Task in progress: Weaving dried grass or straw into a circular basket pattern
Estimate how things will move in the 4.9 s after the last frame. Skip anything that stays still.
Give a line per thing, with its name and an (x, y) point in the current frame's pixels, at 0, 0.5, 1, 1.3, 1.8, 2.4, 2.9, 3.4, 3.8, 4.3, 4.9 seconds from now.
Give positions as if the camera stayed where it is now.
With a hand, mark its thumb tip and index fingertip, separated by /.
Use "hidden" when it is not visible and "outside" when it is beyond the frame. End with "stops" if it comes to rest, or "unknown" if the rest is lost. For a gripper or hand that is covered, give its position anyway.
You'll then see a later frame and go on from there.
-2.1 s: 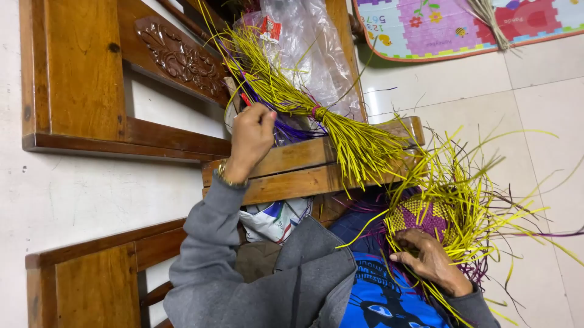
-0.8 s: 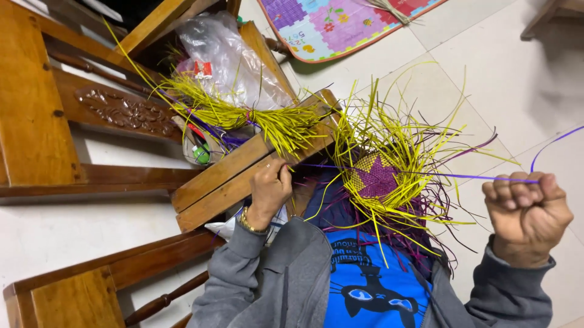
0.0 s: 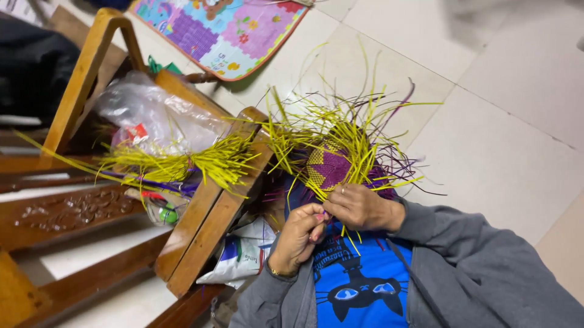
violet straw strand: (326, 212) (329, 179) (322, 184) (308, 198) (300, 206) (290, 217) (300, 215) (320, 206) (305, 219) (317, 194) (315, 196)
left hand: (322, 215)/(326, 214) (299, 215)/(303, 214) (293, 225)/(297, 225) (300, 222)/(303, 220) (305, 215)/(308, 213) (289, 216)/(292, 215) (300, 217)/(303, 217) (292, 235)/(298, 236) (298, 223)/(304, 220) (216, 180)/(215, 184) (225, 179)/(228, 181)
right hand: (334, 207)/(320, 203) (360, 146)/(361, 144) (367, 137)/(363, 138) (422, 70)/(415, 73) (172, 188)/(156, 197) (290, 207)/(280, 209) (309, 207)/(301, 207) (378, 111)/(379, 109) (313, 215)/(306, 217) (324, 193)/(322, 199) (322, 197)/(319, 201)

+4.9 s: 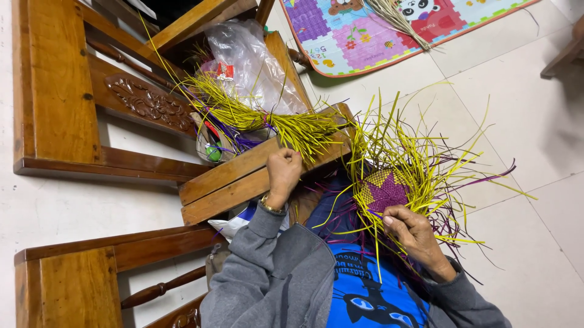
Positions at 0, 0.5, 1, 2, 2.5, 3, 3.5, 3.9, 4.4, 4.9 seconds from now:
violet straw strand: (380, 214) (376, 213) (357, 238) (457, 207) (502, 193) (432, 232) (440, 232) (450, 230) (451, 216) (387, 208)
yellow straw strand: hidden (277, 173) (343, 209) (396, 182) (418, 201) (415, 209) (421, 198) (430, 215) (484, 208) (383, 213)
left hand: (298, 155)/(299, 158) (274, 180)/(275, 183) (357, 253)/(360, 251) (324, 233)/(331, 222) (402, 215)/(405, 221) (384, 212)/(389, 216) (363, 186)/(370, 191) (322, 168)/(331, 161) (192, 88)/(199, 86) (388, 221)/(383, 205)
right hand: (387, 219)/(381, 222) (384, 218)/(377, 220) (365, 244)/(353, 231) (457, 211)/(449, 206) (483, 203)/(474, 198) (466, 194)/(463, 190) (515, 204)/(512, 202) (504, 211)/(518, 199) (522, 198)/(527, 201) (391, 214)/(381, 209)

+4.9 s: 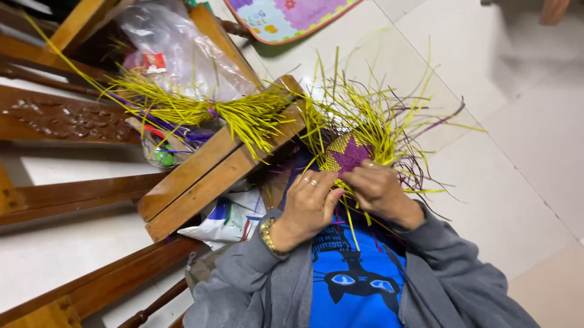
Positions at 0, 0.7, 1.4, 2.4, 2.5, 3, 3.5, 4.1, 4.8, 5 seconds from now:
violet straw strand: (347, 175) (347, 171) (347, 166) (336, 156) (338, 153) (336, 158) (326, 182) (323, 172) (110, 91) (114, 95)
yellow straw strand: (342, 182) (338, 200) (338, 184) (320, 165) (319, 163) (319, 162) (318, 170) (302, 176) (152, 162) (151, 165)
left hand: (346, 190)/(340, 175) (334, 209)/(340, 212) (344, 178)/(344, 165) (316, 172)/(314, 172) (312, 170)/(312, 171) (314, 173)/(316, 175) (322, 177)/(325, 178) (296, 176)/(298, 183) (106, 146)/(109, 148) (97, 148)/(114, 153)
right hand: (351, 180)/(341, 177) (364, 178)/(365, 179) (354, 176)/(346, 178) (344, 156)/(342, 153) (347, 154)/(344, 150) (345, 161)/(340, 160) (329, 182)/(325, 178) (370, 157)/(367, 154) (358, 159)/(357, 157) (349, 165)/(350, 160)

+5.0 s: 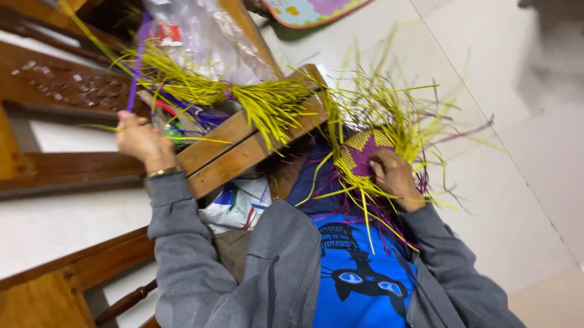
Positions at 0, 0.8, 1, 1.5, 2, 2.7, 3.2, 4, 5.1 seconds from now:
violet straw strand: (139, 59) (142, 75) (176, 83) (176, 87) (185, 83) stops
yellow straw strand: (169, 138) (165, 132) (171, 136) (166, 139) (120, 131) (98, 155) (195, 103) stops
left hand: (117, 113)/(133, 120) (120, 106)/(123, 113) (131, 111)/(137, 112) (137, 114)/(138, 113) (123, 112)/(126, 111) (93, 147)/(108, 136) (138, 93)/(136, 85) (156, 91)/(153, 92) (161, 83)/(159, 78)

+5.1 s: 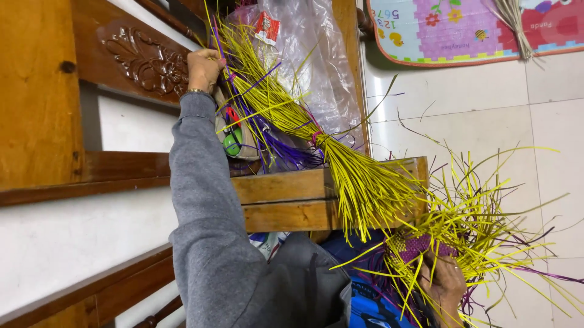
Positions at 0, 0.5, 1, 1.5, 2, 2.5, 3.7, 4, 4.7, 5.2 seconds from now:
magenta straw strand: (217, 41) (207, 47) (186, 38) (204, 79) (304, 248) outside hidden hidden hidden hidden
yellow and magenta woven basket: (421, 248) (425, 258) (431, 267) (433, 277) (435, 296) (461, 302) (453, 262) (441, 261) (411, 261) (419, 256)
left hand: (223, 63)/(223, 57) (217, 56)/(214, 66) (197, 51)/(203, 59) (214, 86)/(225, 82) (304, 256)/(317, 233) outside (359, 242)/(368, 233) (387, 287)/(390, 279) (265, 241)/(267, 238) (306, 211)/(306, 211)
right hand: (423, 262)/(428, 253) (427, 271)/(429, 263) (428, 277)/(433, 271) (424, 285)/(431, 278) (426, 302)/(430, 298) outside (434, 311)/(442, 294) (425, 310)/(429, 294) (394, 312)/(399, 307) (394, 310)/(403, 300)

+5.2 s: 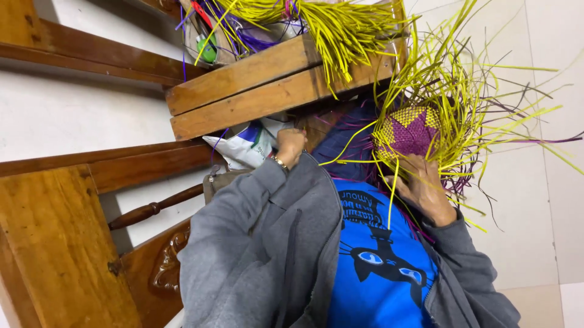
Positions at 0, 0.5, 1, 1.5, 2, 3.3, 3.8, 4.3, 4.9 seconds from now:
magenta straw strand: hidden (351, 168) (391, 203) (384, 183) (413, 177) (408, 167) (380, 167) (360, 171) (327, 125)
left hand: (303, 132)/(303, 133) (348, 171)/(353, 163) (382, 212)/(383, 201) (320, 150)/(326, 143) (316, 142)/(320, 136) (368, 174)/(376, 184) (361, 170)/(368, 176) (341, 180)/(349, 184) (332, 128)/(339, 132)
right hand: (388, 178)/(395, 168) (458, 170)/(470, 152) (402, 208)/(392, 207) (463, 171)/(451, 168) (554, 160)/(537, 165) (474, 147)/(471, 144) outside outside (327, 124)/(342, 120)

